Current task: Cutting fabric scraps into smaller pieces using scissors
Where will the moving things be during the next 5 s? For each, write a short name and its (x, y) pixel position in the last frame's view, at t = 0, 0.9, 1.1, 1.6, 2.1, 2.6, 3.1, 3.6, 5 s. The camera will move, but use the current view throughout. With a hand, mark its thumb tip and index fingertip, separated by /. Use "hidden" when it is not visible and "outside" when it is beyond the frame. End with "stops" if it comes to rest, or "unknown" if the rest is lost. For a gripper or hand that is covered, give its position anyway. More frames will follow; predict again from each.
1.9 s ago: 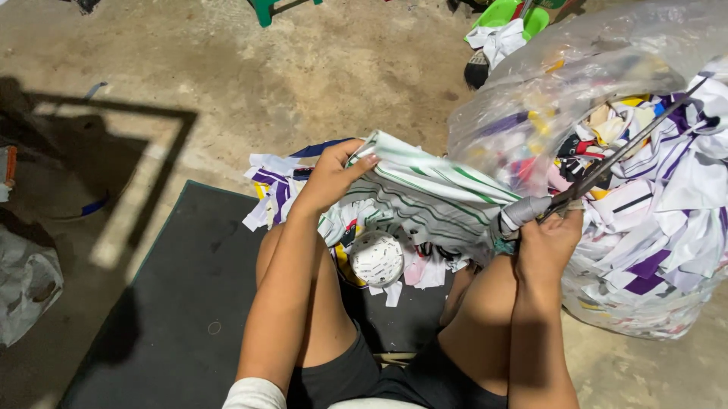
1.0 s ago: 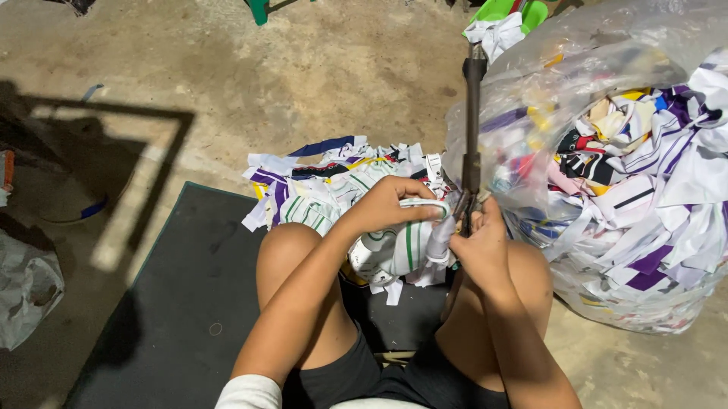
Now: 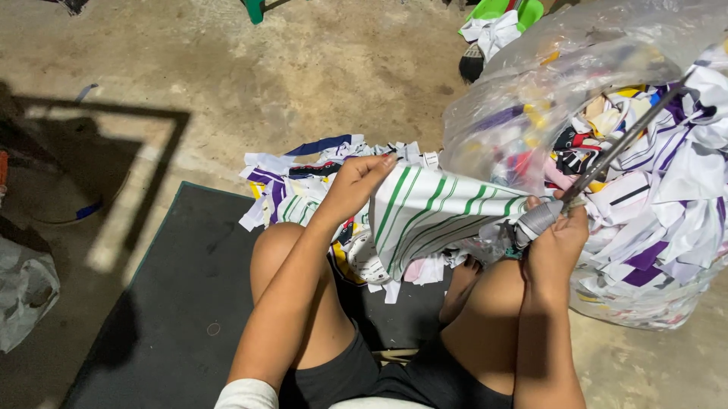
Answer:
large scissors with cloth-wrapped handles: (589, 175) (548, 172) (547, 164) (462, 166) (532, 140) (589, 132) (566, 128) (442, 147) (547, 119)
white fabric piece with green stripes: (432, 212) (422, 217) (412, 217) (397, 241) (423, 227) (442, 221) (439, 186) (397, 213) (460, 198)
left hand: (390, 158)/(391, 180) (369, 141)/(371, 168) (377, 145)/(374, 174) (433, 187)/(428, 201) (428, 235)/(419, 228) (419, 241)/(418, 224) (424, 186)/(427, 180) (416, 168)/(422, 157) (439, 225)/(443, 201)
right hand: (531, 196)/(554, 193) (518, 203)/(522, 196) (502, 203)/(511, 196) (420, 222)/(448, 187) (473, 182)/(509, 160) (518, 158)/(547, 153) (507, 148)/(528, 133) (417, 181)/(432, 165) (487, 146)/(512, 144)

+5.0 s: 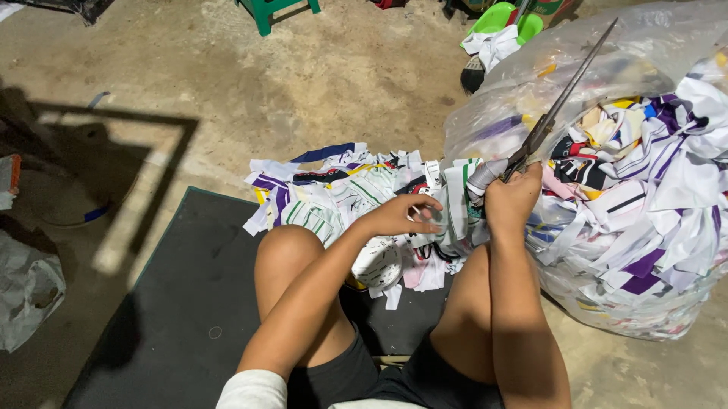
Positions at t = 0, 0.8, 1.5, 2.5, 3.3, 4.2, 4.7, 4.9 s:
large scissors with cloth-wrapped handles: (540, 130) (561, 137) (554, 135) (543, 147) (443, 246) stops
white fabric piece with green stripes: (457, 204) (454, 197) (452, 203) (399, 173) (378, 152) (375, 156) stops
left hand: (437, 231)/(441, 207) (440, 197)/(441, 196) (440, 220)/(436, 220) (392, 147)/(394, 150) (371, 119)/(384, 115) (384, 149)/(383, 137) (388, 155)/(391, 144) (388, 156)/(390, 144)
right hand: (483, 155)/(508, 153) (489, 159)/(513, 152) (503, 158)/(514, 154) (477, 199)/(504, 158) (467, 304)/(438, 269) (457, 290)/(435, 266) (462, 288)/(439, 265) (464, 292)/(440, 266)

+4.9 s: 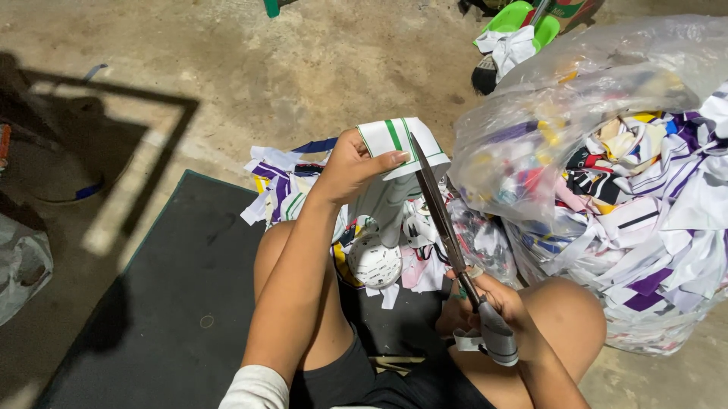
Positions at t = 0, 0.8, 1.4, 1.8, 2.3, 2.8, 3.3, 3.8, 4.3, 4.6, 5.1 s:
right hand: (474, 305)/(447, 275) (465, 306)/(446, 273) (464, 310)/(445, 275) (464, 306)/(446, 276) (464, 309)/(444, 279) (471, 313)/(444, 279) (474, 311)/(445, 280) (464, 331)/(447, 280) (493, 312)/(447, 279) (479, 304)/(445, 280) (498, 318)/(445, 280)

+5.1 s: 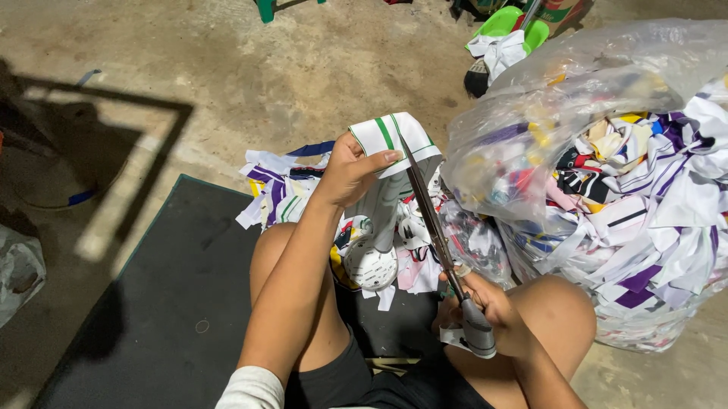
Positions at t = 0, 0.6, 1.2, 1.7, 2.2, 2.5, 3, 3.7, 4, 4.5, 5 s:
large scissors with cloth-wrapped handles: (442, 250) (442, 251) (460, 250) (503, 208) (502, 196) (492, 195) (492, 192) (483, 227) (454, 260) (444, 266) (439, 254)
white fabric piece with green stripes: (388, 159) (389, 160) (383, 150) (444, 217) (454, 231) (446, 210) (445, 226) (396, 168) (378, 149) (376, 147) (382, 149)
left hand: (397, 156)/(393, 146) (397, 157)/(397, 144) (380, 139)/(375, 119) (451, 231)/(455, 218) (467, 217)/(474, 206) (452, 189)/(436, 148) (450, 207)/(447, 166) (412, 163)/(394, 111) (389, 148)/(362, 93) (385, 149)/(363, 92) (392, 157)/(371, 94)
right hand: (491, 314)/(439, 279) (492, 318)/(437, 280) (473, 319)/(454, 274) (473, 250)/(481, 249) (461, 237)/(477, 238) (453, 238)/(471, 240) (448, 238)/(465, 221) (488, 326)/(454, 252) (462, 341)/(437, 291) (456, 303)/(437, 295) (456, 307)/(435, 283)

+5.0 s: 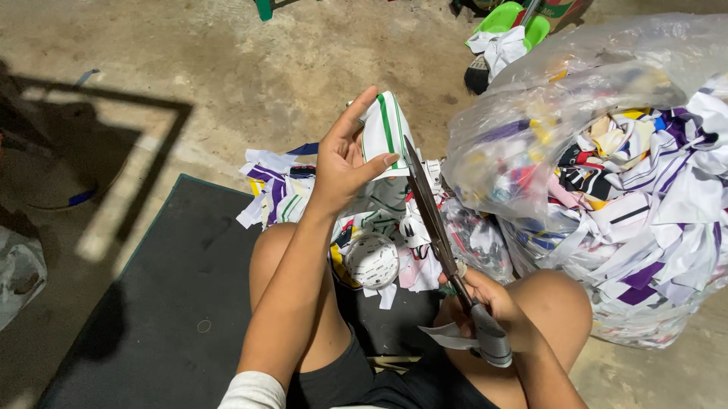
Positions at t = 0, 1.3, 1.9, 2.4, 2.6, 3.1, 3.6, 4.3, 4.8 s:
white fabric piece with green stripes: (384, 148) (396, 147) stops
left hand: (395, 155)/(373, 92) (404, 164)/(378, 98) (406, 167)/(382, 101) stops
right hand: (460, 306)/(439, 282) (450, 297)/(434, 271) (449, 298)/(435, 270) (447, 290)/(434, 273) (449, 294)/(434, 274) (447, 297)/(436, 274) (448, 291)/(436, 276) (475, 299)/(434, 275) (485, 306)/(433, 273)

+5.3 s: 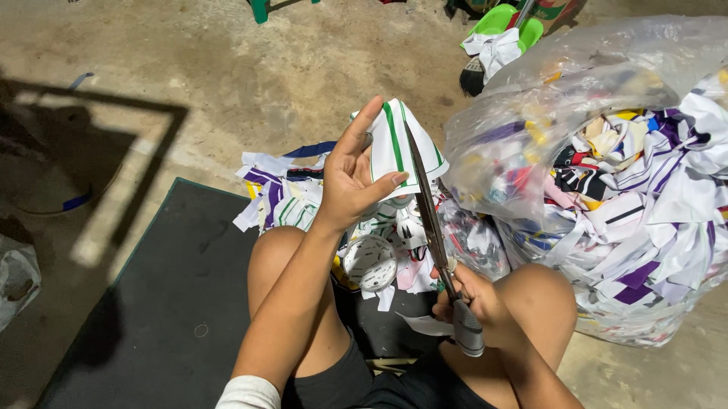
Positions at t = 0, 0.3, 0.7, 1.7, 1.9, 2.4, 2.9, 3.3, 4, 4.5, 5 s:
large scissors with cloth-wrapped handles: (436, 241) (437, 247) (443, 235) (541, 205) (546, 208) (588, 225) (556, 214) (554, 211) (510, 218) (448, 275) (439, 269)
white fabric piece with green stripes: (397, 153) (396, 153) (362, 135) (474, 228) (478, 239) (465, 242) (460, 245) (440, 211) (394, 211) (377, 180) (368, 184)
left hand: (404, 174)/(376, 104) (404, 175)/(374, 102) (371, 139)/(330, 86) (477, 248)/(489, 201) (474, 219)/(483, 208) (442, 203)/(455, 234) (461, 220)/(450, 235) (443, 190)/(440, 194) (404, 162)/(402, 167) (381, 146)/(364, 172) (377, 146)/(362, 169)
right hand: (472, 299)/(431, 278) (447, 333)/(431, 280) (458, 286)/(437, 268) (491, 236)/(501, 229) (492, 236)/(507, 225) (507, 236)/(545, 228) (491, 236)/(522, 225) (491, 236)/(521, 225) (493, 257)/(482, 236) (461, 299)/(442, 306) (462, 303)/(437, 301)

